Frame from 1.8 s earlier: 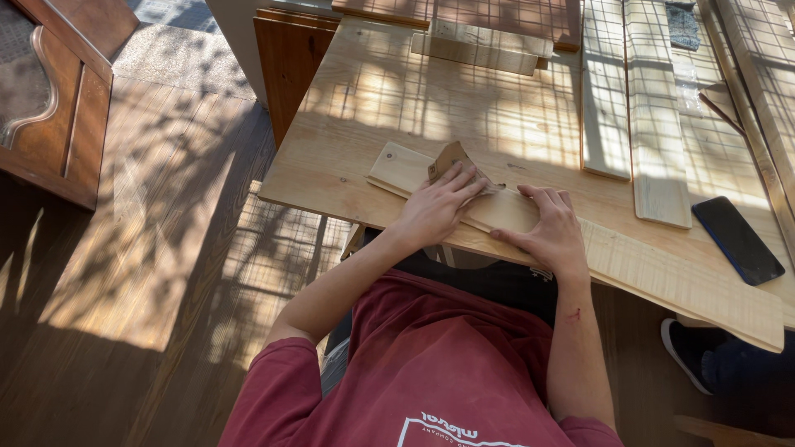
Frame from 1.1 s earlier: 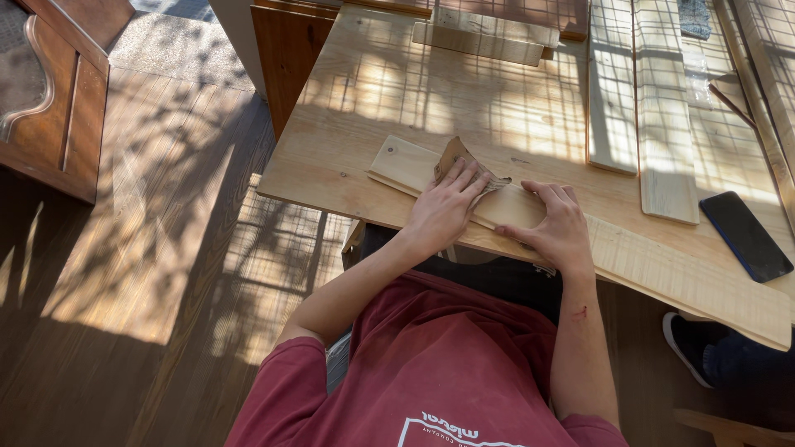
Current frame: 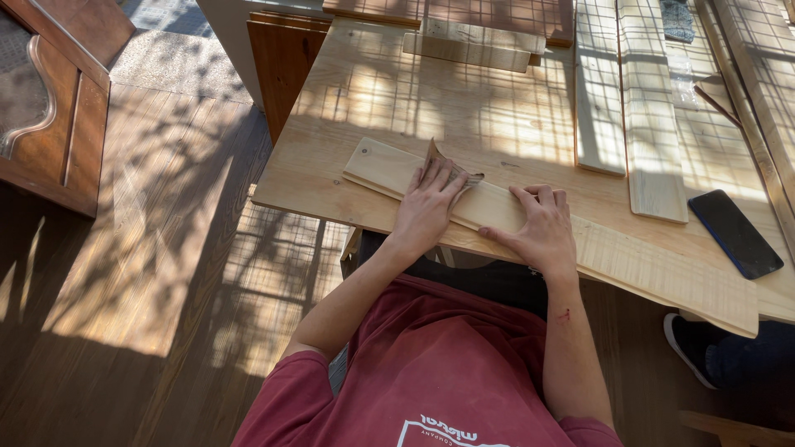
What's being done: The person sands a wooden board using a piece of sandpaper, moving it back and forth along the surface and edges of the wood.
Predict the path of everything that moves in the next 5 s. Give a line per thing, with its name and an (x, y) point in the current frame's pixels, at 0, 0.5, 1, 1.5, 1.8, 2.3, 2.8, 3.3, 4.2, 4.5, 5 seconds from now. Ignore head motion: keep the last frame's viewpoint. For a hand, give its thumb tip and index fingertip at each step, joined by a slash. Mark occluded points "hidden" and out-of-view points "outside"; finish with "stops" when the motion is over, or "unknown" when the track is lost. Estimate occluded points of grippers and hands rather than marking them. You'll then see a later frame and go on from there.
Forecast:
folded brown sandpaper: (443, 170) (461, 184) (448, 169) (446, 172) (435, 172) (459, 190) (458, 183) (471, 191) (415, 165) (426, 177) (373, 147)
left hand: (459, 196)/(468, 177) (471, 212)/(485, 193) (468, 198)/(482, 177) (467, 202)/(481, 185) (457, 200)/(467, 184) (468, 216)/(477, 198) (484, 217)/(493, 197) (485, 223)/(501, 204) (438, 196)/(454, 179) (444, 206)/(461, 188) (411, 178)/(425, 158)

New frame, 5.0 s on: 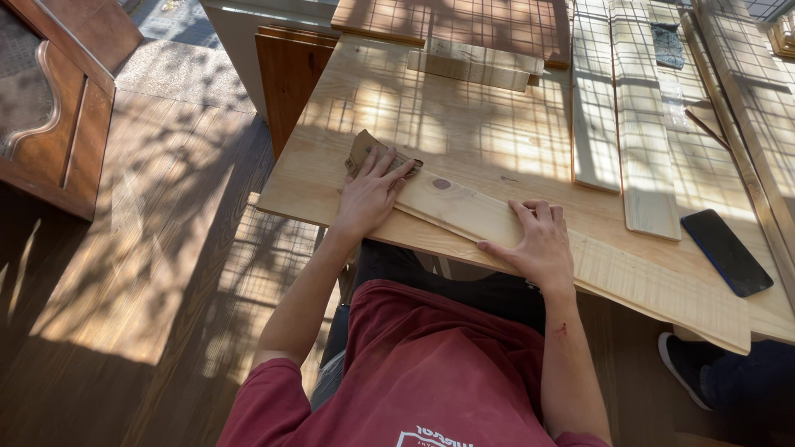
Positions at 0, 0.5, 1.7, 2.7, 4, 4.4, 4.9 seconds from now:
long pale wooden board with knots: (544, 245) (545, 244) (521, 235) (509, 228) (481, 213) (482, 214) (474, 212)
folded brown sandpaper: (376, 158) (422, 193) (441, 197) (476, 212) (433, 190) (437, 182) (430, 182)
left hand: (412, 188)/(426, 170) (429, 218)/(447, 200) (455, 228)/(472, 211) (483, 243)/(501, 223) (451, 222)/(466, 204) (457, 219)/(472, 201) (451, 214)/(465, 194)
right hand: (478, 248)/(510, 203) (478, 247)/(510, 203) (484, 251)/(510, 202) (493, 256)/(521, 206) (489, 249)/(508, 203) (486, 246)/(511, 200) (513, 257)/(537, 210)

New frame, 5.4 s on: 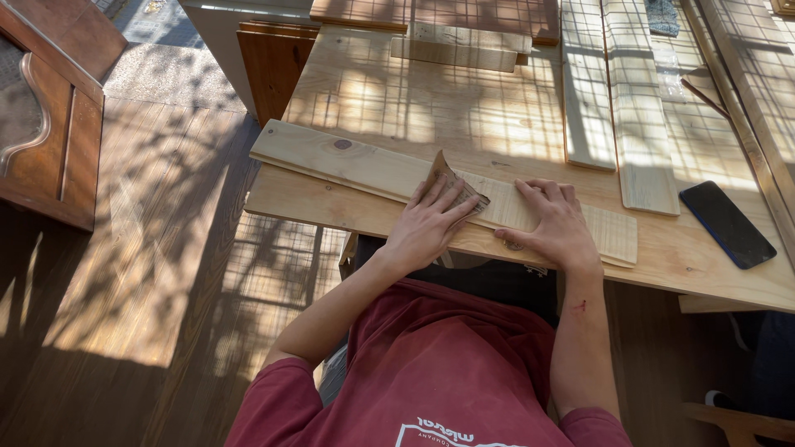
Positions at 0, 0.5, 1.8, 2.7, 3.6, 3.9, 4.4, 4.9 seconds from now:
long pale wooden board with knots: (445, 191) (443, 191) (444, 190) (443, 190) (445, 191) (444, 192) (444, 190) (416, 193)
folded brown sandpaper: (450, 186) (443, 176) (471, 191) (507, 207) (550, 194) (559, 217) (578, 212) (507, 220)
left hand: (457, 211)/(470, 190) (462, 208)/(477, 188) (483, 237)/(489, 200) (470, 221)/(474, 225) (460, 225)/(449, 167) (462, 222)/(451, 166) (469, 226)/(459, 168) (463, 236)/(459, 179)
right hand: (497, 236)/(515, 183) (500, 239)/(527, 186) (503, 241)/(519, 182) (496, 247)/(490, 212) (516, 214)/(519, 188) (530, 234)/(532, 204) (546, 229)/(553, 202) (494, 246)/(493, 216)

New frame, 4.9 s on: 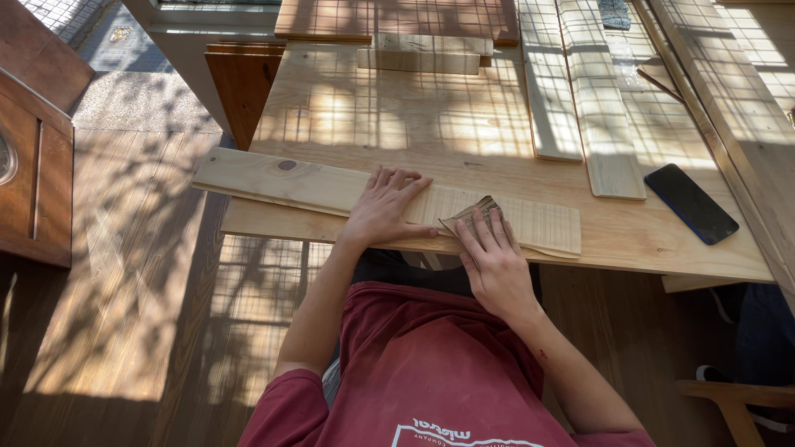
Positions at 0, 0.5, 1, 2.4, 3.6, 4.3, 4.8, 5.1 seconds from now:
long pale wooden board with knots: (389, 201) (373, 199) (370, 199) (369, 198) (363, 200) (352, 205) (357, 212) (359, 204)
folded brown sandpaper: (478, 220) (539, 204) (489, 215) (545, 232) (531, 183) (546, 188) (578, 201) (545, 212)
left hand: (437, 239)/(429, 184) (424, 235)/(411, 179) (423, 233)/(408, 179) (423, 234)/(413, 180) (420, 202)/(429, 202) (404, 207)/(406, 206) (406, 224)/(418, 221) (405, 239)/(429, 218)
right hand: (468, 247)/(465, 217) (509, 224)/(512, 197) (476, 240)/(477, 212) (524, 250)/(529, 222) (505, 211)/(512, 178) (509, 214)/(517, 179) (553, 216)/(564, 192) (527, 225)/(530, 203)

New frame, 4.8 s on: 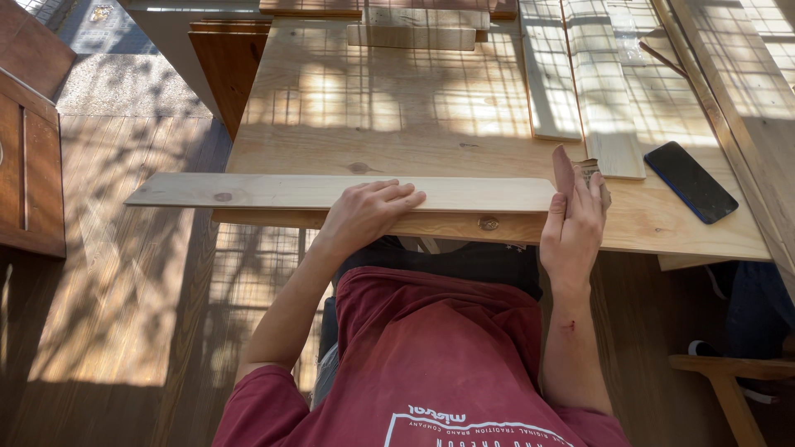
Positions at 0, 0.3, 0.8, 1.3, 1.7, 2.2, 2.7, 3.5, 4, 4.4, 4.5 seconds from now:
long pale wooden board with knots: (352, 192) (354, 184) (343, 180) (344, 179) (346, 178) (346, 179) (342, 179) (378, 182) (377, 179) (406, 183) (404, 181)
folded brown sandpaper: (580, 178) (546, 189) (539, 203) (521, 197) (510, 178) (489, 186) (519, 174) (492, 174) (480, 174) (473, 173) (483, 174)
left hand: (403, 204)/(415, 200) (402, 219)/(427, 197) (456, 218)/(439, 164) (456, 214)/(440, 160) (458, 214)/(442, 160) (459, 213)/(441, 160) (421, 212)/(398, 157) (433, 215)/(418, 160) (436, 215)/(420, 161) (454, 219)/(439, 164) (447, 218)/(433, 161)
right hand: (555, 193)/(566, 168) (527, 203)/(531, 180) (517, 223)/(519, 197) (493, 216)/(508, 185) (477, 203)/(493, 171) (466, 210)/(465, 178) (490, 195)/(485, 165) (467, 199)/(460, 170) (460, 201)/(453, 170) (459, 200)/(450, 170) (467, 201)/(459, 170)

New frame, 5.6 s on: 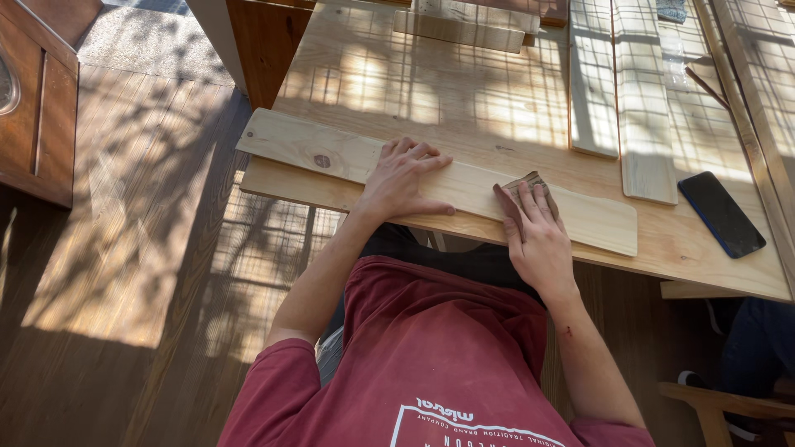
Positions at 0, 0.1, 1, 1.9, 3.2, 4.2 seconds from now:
long pale wooden board with knots: (437, 181) (437, 180) (436, 181) (439, 183) (463, 189) (460, 188)
folded brown sandpaper: (528, 197) (519, 185) (519, 191) (506, 192) (526, 195) (500, 182)
right hand: (500, 218)/(495, 188) (496, 211)/(494, 180) (490, 214)/(484, 187) (481, 220)/(475, 195) (495, 217)/(490, 194) (474, 208)/(470, 183)

